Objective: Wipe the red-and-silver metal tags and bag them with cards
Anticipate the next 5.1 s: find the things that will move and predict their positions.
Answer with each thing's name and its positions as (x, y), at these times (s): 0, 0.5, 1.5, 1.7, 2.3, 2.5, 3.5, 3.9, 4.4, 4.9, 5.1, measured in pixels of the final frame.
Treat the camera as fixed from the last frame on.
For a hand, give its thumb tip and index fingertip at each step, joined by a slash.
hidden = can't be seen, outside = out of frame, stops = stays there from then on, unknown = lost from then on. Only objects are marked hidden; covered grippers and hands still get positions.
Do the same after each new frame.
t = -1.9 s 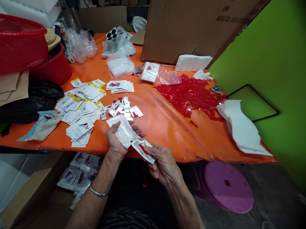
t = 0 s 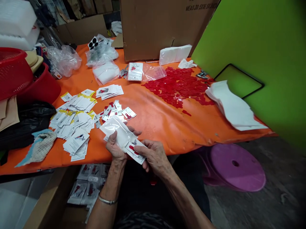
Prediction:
white and clear plastic bag: (120, 135) (122, 134) (123, 137) (122, 137) (120, 135) (121, 135) (121, 132) (119, 131) (118, 130) (112, 120) (104, 93)
white card with red-and-silver tag: (135, 151) (132, 140) (130, 139) (127, 139) (120, 135) (120, 135) (118, 131) (114, 129) (114, 130) (109, 121) (102, 94)
left hand: (118, 131)/(125, 124) (122, 131)/(130, 125) (123, 133)/(132, 127) (121, 131)/(131, 125) (116, 130)/(130, 125) (118, 131)/(133, 125) unknown
right hand: (134, 145)/(137, 151) (133, 136)/(139, 132) (133, 136)/(137, 135) (135, 137)/(135, 136) (130, 139)/(134, 140) (130, 138)/(134, 143) (126, 133)/(129, 137) (131, 127)/(136, 131) (133, 123)/(135, 129) (125, 109)/(129, 114) (115, 87)/(117, 91)

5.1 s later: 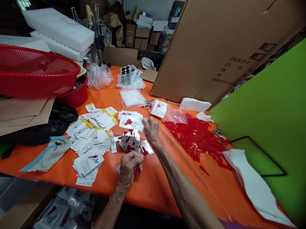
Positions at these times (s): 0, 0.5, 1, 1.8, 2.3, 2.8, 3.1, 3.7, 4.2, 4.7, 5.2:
white and clear plastic bag: (131, 121) (128, 114) stops
white card with red-and-silver tag: (130, 121) (126, 114) stops
white and clear plastic bag: hidden hidden hidden (267, 181) (259, 181) (208, 179) (174, 203) (165, 202) (173, 201) (171, 224) (178, 215)
white and clear plastic bag: hidden hidden hidden (255, 185) (256, 186) (223, 181) stops
left hand: (142, 156)/(141, 162) (130, 152)/(136, 154) (133, 163)/(142, 161) (187, 209)/(188, 210) (191, 212)/(189, 214) (188, 190)/(190, 194) (168, 178)/(169, 185) (165, 199)/(160, 193) (161, 189)/(153, 184) (174, 216)/outside (178, 207)/(168, 217)
right hand: (144, 119)/(145, 123) (157, 119)/(158, 118) (248, 192)/(252, 198) (277, 189)/(280, 198) (246, 191)/(241, 193) (230, 210)/(216, 197) outside/(181, 219) (191, 208)/(192, 226) (184, 209)/(188, 224) (172, 224)/outside (178, 211)/(181, 223)

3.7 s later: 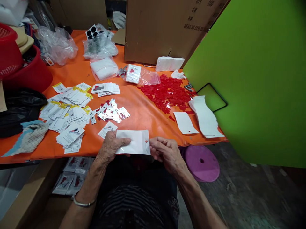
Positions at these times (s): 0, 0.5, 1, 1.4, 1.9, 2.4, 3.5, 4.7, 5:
white and clear plastic bag: (133, 142) (137, 139) (136, 153) (139, 145) (128, 132) (131, 131) (130, 141) (98, 155) (85, 157)
left hand: (132, 140)/(131, 139) (127, 134)/(122, 133) (138, 147)/(133, 157) (138, 140)/(133, 149) (123, 136)/(123, 137) (123, 131)/(126, 136) (122, 128)/(126, 130) (99, 144)/(100, 142) (90, 146)/(89, 146)
right hand: (149, 139)/(151, 149) (143, 141)/(147, 149) (136, 152)/(140, 158) (138, 143)/(141, 149) (132, 141)/(131, 148) (137, 149)/(129, 138) (134, 155)/(125, 141) (111, 176)/(91, 158) (102, 185)/(82, 169)

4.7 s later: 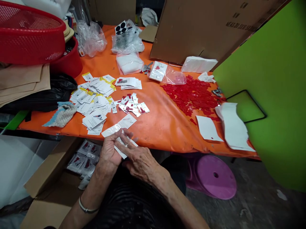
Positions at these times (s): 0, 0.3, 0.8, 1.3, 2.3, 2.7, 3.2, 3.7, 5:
white printed card: (127, 122) (127, 122) (126, 123) (135, 131) (142, 124) (154, 124) (154, 125) (153, 125) (151, 145)
white and clear plastic bag: (120, 140) (108, 139) (107, 144) (124, 134) (134, 129) (146, 127) (146, 126) (144, 127) (133, 122)
red metal tag: hidden hidden hidden hidden hidden hidden (194, 117) (187, 118) (151, 138)
left hand: (122, 130)/(123, 128) (112, 131)/(112, 130) (114, 137)/(113, 133) (137, 128)/(132, 125) (143, 123)/(138, 121) (158, 124)/(151, 119) (158, 125)/(152, 120) (156, 125)/(151, 121) (132, 110)/(135, 114)
right hand: (128, 161)/(114, 140) (121, 167)/(105, 148) (129, 121)/(126, 120) (137, 125)/(140, 132) (147, 128)/(148, 130) (177, 122)/(175, 123) (195, 120)/(193, 119) (188, 117)/(194, 113) (151, 138)/(156, 143)

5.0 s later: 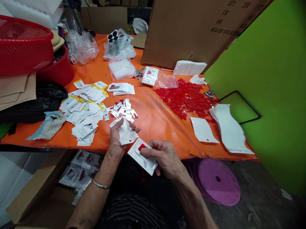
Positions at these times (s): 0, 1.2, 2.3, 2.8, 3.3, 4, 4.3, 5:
white printed card: (143, 156) (138, 143) (136, 133) (132, 131) (132, 130) (121, 89) (118, 86) (118, 85)
white and clear plastic bag: (125, 131) (128, 131) (135, 132) (134, 132) (135, 131) (122, 89) (120, 86) (119, 86)
white and clear plastic bag: (204, 130) (204, 130) (204, 130) (204, 130) (204, 130) (204, 130) (204, 130) (213, 135)
red metal tag: (142, 149) (140, 143) (140, 140) (132, 133) (133, 132) (123, 90) (121, 85) (120, 85)
left hand: (123, 118)/(126, 122) (133, 125)/(136, 123) (144, 133)/(152, 128) (144, 133)/(151, 129) (151, 138)/(144, 128) (131, 105)/(126, 102) (130, 105)/(131, 104) (153, 119)/(154, 118)
right hand: (142, 149)/(148, 154) (144, 144)/(147, 142) (146, 141)/(148, 145) (142, 135)/(144, 139) (149, 130)/(152, 135) (132, 82)/(132, 84) (130, 81)/(131, 84) (208, 135)/(202, 138)

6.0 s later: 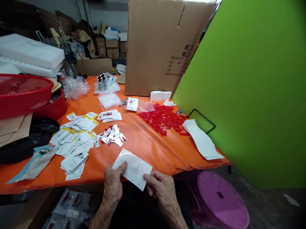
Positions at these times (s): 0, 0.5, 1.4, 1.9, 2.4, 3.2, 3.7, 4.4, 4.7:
white and clear plastic bag: (132, 169) (127, 177) (131, 173) (134, 155) (139, 151) (144, 155) (132, 148) (123, 156) (121, 160)
left hand: (127, 161)/(125, 159) (135, 186)/(131, 199) (133, 176)/(131, 180) (133, 157)/(133, 163) (134, 151)/(137, 151) (140, 157)/(142, 153) (141, 157)/(142, 152) (122, 154)/(128, 146) (122, 161)/(128, 152)
right hand: (145, 172)/(150, 186) (133, 190)/(135, 203) (138, 180)/(135, 187) (135, 168)/(131, 158) (142, 164)/(135, 158) (146, 165)/(140, 160) (145, 171)/(134, 156) (132, 177)/(120, 160) (131, 183)/(117, 161)

